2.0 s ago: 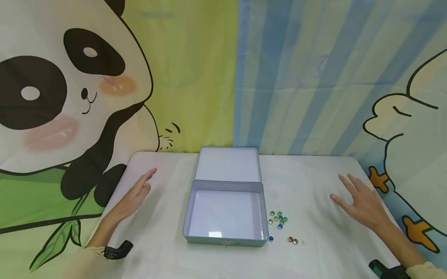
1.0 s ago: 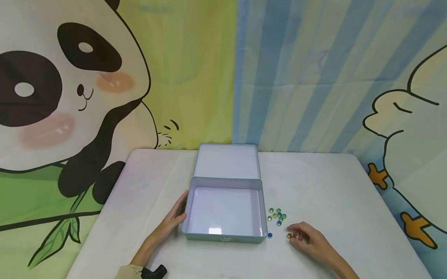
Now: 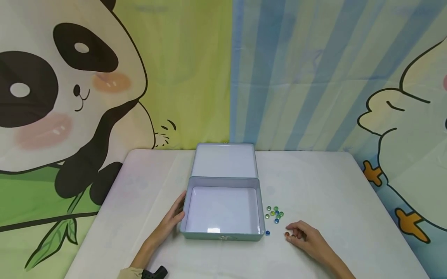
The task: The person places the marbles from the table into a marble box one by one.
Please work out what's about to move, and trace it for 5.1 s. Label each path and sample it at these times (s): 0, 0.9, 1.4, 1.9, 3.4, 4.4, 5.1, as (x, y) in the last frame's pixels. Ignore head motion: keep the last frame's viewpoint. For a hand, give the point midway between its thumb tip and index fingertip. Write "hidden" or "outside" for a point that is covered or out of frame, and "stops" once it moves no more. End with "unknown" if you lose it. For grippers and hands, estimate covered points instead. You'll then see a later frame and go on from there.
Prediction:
amber glass marble: (292, 235) (240, 199) (202, 195) hidden (199, 219) stops
red glass marble: (286, 234) (286, 234) (286, 234) (286, 234) (286, 234) (285, 236) (283, 215)
right hand: (286, 236) (238, 202) (201, 199) (196, 202) (287, 229) (284, 240) (282, 220)

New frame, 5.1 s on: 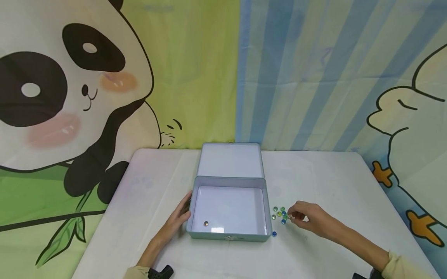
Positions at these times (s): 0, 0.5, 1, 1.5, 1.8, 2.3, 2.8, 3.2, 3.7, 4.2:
red glass marble: (290, 216) (277, 202) (255, 193) (218, 188) (208, 191) (207, 196) (207, 196) (208, 196) (197, 230) (197, 230)
right hand: (289, 221) (277, 208) (253, 198) (216, 192) (206, 195) (206, 199) (205, 198) (208, 198) (224, 197) (269, 199)

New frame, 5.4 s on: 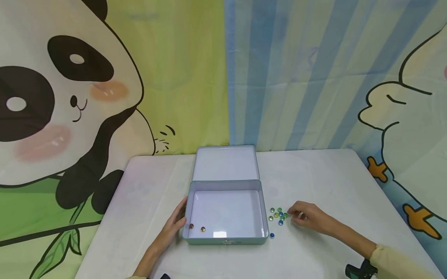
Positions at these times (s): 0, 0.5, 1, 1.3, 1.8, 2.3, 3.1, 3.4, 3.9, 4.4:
green glass marble: (286, 215) (285, 215) (286, 215) (286, 213) (283, 203) (267, 192) (213, 191) (204, 195) (208, 199) (211, 200)
right hand: (290, 219) (286, 218) (286, 218) (287, 215) (283, 206) (267, 195) (213, 194) (205, 198) (209, 203) (212, 204)

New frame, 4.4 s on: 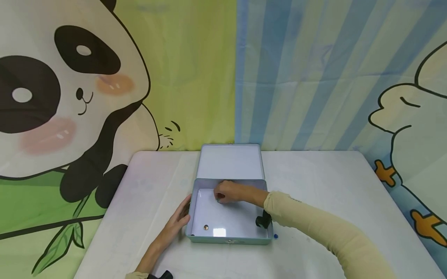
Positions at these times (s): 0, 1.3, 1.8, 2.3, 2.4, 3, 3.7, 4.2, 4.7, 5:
green glass marble: (218, 200) (197, 234) stops
yellow glass marble: (281, 216) (281, 216) (282, 216) (279, 215) (279, 215) (279, 213) (278, 201) (268, 199) (259, 198) (246, 193)
right hand: (216, 203) (286, 212) (282, 219) (278, 218) (277, 219) (278, 217) (276, 203) (266, 201) (256, 200) (244, 195)

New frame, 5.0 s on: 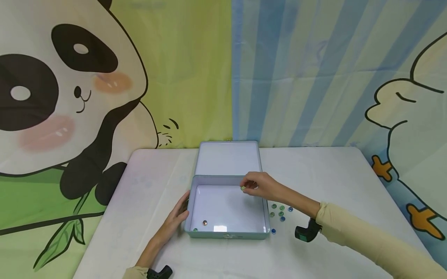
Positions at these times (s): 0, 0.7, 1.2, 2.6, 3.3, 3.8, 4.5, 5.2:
yellow glass marble: (243, 188) (220, 197) (223, 203) (215, 216) stops
right hand: (241, 191) (218, 202) (220, 205) (254, 195) (283, 208) (282, 216) stops

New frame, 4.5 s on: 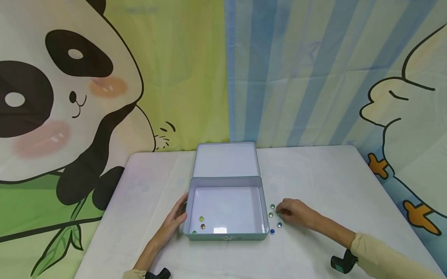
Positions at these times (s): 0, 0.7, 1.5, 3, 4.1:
green glass marble: (278, 213) (279, 211) (281, 196) (251, 192) (231, 194)
right hand: (277, 216) (278, 216) (281, 201) (250, 195) (230, 197)

